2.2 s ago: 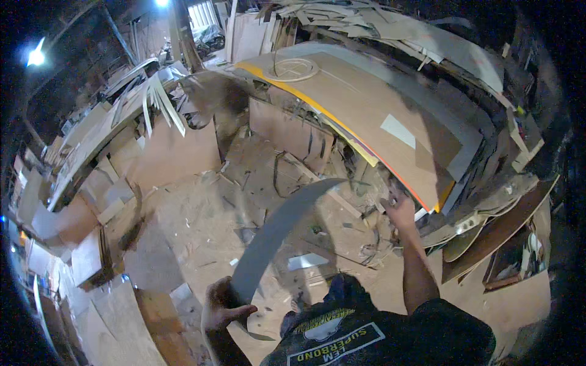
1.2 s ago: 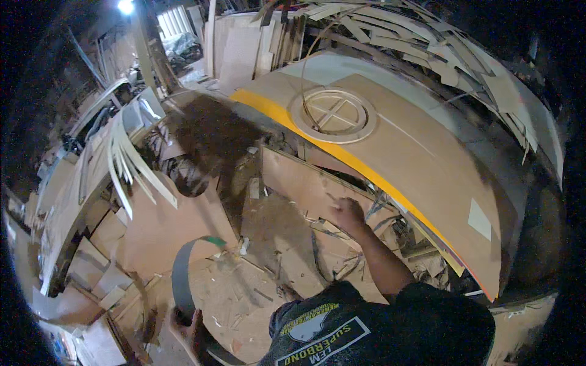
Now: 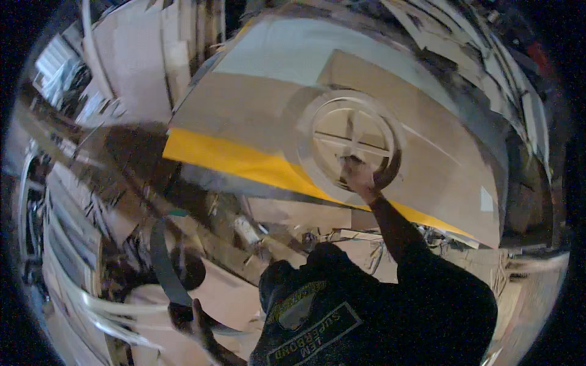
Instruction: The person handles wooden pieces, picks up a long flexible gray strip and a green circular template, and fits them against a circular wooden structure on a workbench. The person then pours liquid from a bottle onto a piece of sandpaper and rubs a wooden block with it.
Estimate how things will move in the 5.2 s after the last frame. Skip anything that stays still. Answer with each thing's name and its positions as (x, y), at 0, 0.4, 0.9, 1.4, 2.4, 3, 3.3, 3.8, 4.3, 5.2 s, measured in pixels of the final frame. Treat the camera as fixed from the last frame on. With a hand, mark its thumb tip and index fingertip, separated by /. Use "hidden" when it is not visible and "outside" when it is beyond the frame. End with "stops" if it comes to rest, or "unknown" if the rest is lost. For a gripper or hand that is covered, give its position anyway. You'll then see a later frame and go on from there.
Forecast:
long flexible gray strip with green back: (176, 295) (157, 226) (162, 223) (166, 218) (128, 246) (99, 114) (119, 125) (187, 109) (266, 128) (281, 18)
pen with black cap: (344, 161) (347, 178) (458, 181) (533, 273) (378, 211) (398, 97) (421, 110) (411, 194) (478, 207) (407, 144)
thin curved wooden strip: (353, 114) (290, 71) (535, 140) hidden hidden hidden hidden hidden hidden hidden
left hand: (194, 301)/(174, 297) (170, 239)/(151, 225) (174, 232)/(160, 222) (178, 223)/(164, 215) (150, 259)/(139, 242) (88, 267)/(73, 249) (76, 233)/(66, 212) (95, 166)/(98, 149) (118, 156)/(119, 127) (231, 89)/(233, 92)
right hand: (344, 165)/(345, 161) (349, 183)/(350, 178) (464, 172)/(461, 165) unknown

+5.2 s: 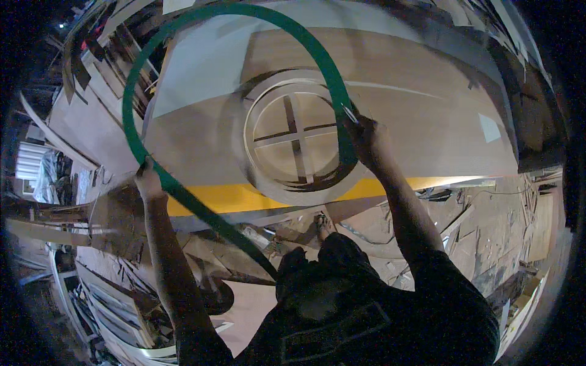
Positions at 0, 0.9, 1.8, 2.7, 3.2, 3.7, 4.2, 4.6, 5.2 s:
long flexible gray strip with green back: (134, 78) (206, 96) (244, 125) (247, 134) (257, 127) (252, 134) (242, 131) (252, 110) (250, 118)
pen with black cap: (351, 115) hidden (354, 133) hidden hidden hidden hidden hidden (364, 233)
left hand: (148, 157)/(153, 155) (237, 144)/(241, 144) (268, 179)/(263, 183) (275, 169)/(258, 153) (288, 193)/(281, 165) (290, 194)/(284, 174) (277, 187)/(266, 182) (272, 186)/(267, 177) (271, 187)/(265, 179)
right hand: (350, 125)/(354, 129) (346, 113)/(349, 110) (352, 143)/(356, 144) (368, 138)/(374, 140) (378, 134)/(383, 138) (367, 138)/(375, 137) (363, 141)/(370, 135) (361, 136)/(365, 136) (370, 233)/(368, 226)

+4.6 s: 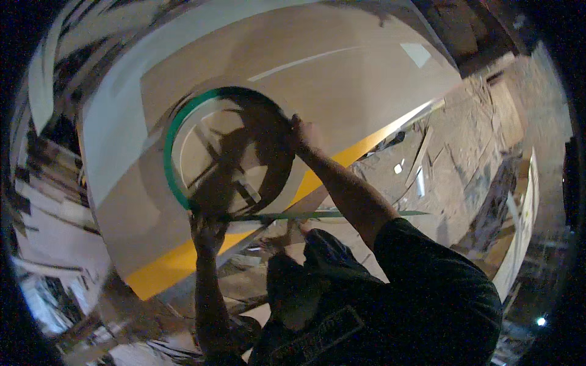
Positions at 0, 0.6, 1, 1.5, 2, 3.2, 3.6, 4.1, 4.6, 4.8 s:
long flexible gray strip with green back: (169, 160) (171, 170) (170, 177) (168, 169) (166, 169) (184, 134) (183, 139) (179, 143) (173, 156) (172, 157)
pen with black cap: hidden (335, 221) (321, 175) (307, 151) (301, 135) (291, 141) (295, 137) (299, 130) stops
left hand: (226, 220)/(217, 214) (226, 223)/(216, 219) (229, 222)/(220, 215) (231, 214)/(225, 198) (249, 219)/(246, 213) (273, 138)/(271, 142) (279, 138)/(280, 146) (288, 143)/(289, 149) (288, 172)/(285, 171) (286, 170)/(284, 169)
right hand: (287, 128)/(292, 125) (340, 218)/(335, 213) (323, 163)/(327, 160) (311, 143)/(308, 139) (297, 140)/(300, 122) (286, 148)/(286, 139) (284, 149)/(283, 147) (286, 147)/(282, 139) stops

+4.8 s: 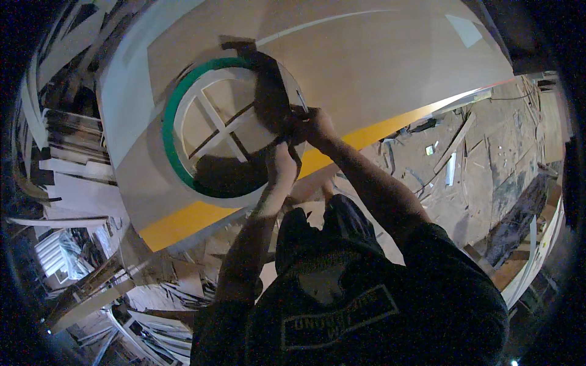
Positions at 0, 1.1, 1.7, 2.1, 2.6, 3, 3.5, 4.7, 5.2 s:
long flexible gray strip with green back: (168, 133) (187, 106) (186, 103) (187, 103) (182, 109) (180, 124) (157, 129) (215, 118) (534, 172)
pen with black cap: (303, 103) (330, 134) (297, 143) (295, 142) (322, 133) (321, 129) (276, 102) hidden (432, 315)
left hand: (289, 145)/(288, 142) (285, 143)/(281, 139) (284, 146)/(281, 141) (282, 146)/(280, 139) (286, 145)/(281, 138) (284, 146)/(279, 145) (171, 154)/(160, 154) unknown
right hand: (287, 123)/(289, 110) (323, 142)/(322, 144) (307, 154)/(302, 145) (306, 154)/(301, 145) (323, 147)/(325, 135) (325, 146)/(324, 137) (263, 122)/(279, 99) (393, 277)/(399, 275) (433, 303)/(430, 306)

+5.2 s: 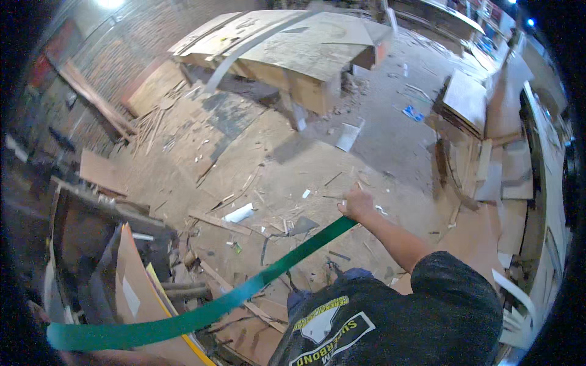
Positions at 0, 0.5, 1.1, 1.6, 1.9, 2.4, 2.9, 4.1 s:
long flexible gray strip with green back: (137, 335) (154, 109) (271, 13) (330, 46) (330, 52) (337, 44) (320, 20) (314, 8)
pen with black cap: (358, 186) (354, 218) (398, 121) (421, 44) (380, 28) (364, 34) (380, 40) (366, 53)
right hand: (340, 208)/(348, 201) (360, 219)/(366, 218) (383, 233)/(388, 237) (422, 43)/(415, 44) (370, 26)/(369, 32) (353, 37)/(352, 37) (368, 38)/(366, 39) (364, 49)/(364, 49)

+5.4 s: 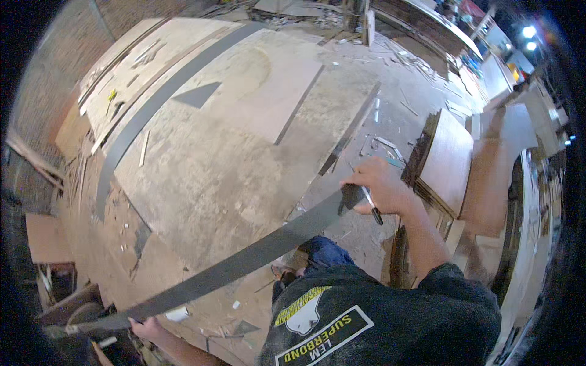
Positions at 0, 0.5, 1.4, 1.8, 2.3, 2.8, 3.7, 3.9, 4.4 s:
long flexible gray strip with green back: (229, 268) (278, 200) (287, 214) (277, 222) (287, 209) (304, 188) (309, 173) (310, 174) (301, 184)
pen with black cap: (371, 203) (337, 140) (345, 143) (335, 139) (327, 133) (291, 127) stops
left hand: (128, 311)/(129, 306) (187, 307)/(191, 304) (221, 290)/(223, 292) (234, 287)/(231, 299) (244, 305)/(248, 304) (276, 311)/(284, 301) (388, 262)/(357, 252) (309, 219)/(284, 209) (247, 305)/(228, 295)
right hand: (357, 210)/(346, 185) (337, 135)/(323, 130) (341, 147)/(328, 136) (342, 142)/(327, 133) (318, 132)/(312, 124) (304, 131)/(310, 125) (318, 177)/(306, 161) (320, 176)/(308, 160) (313, 179)/(300, 165)

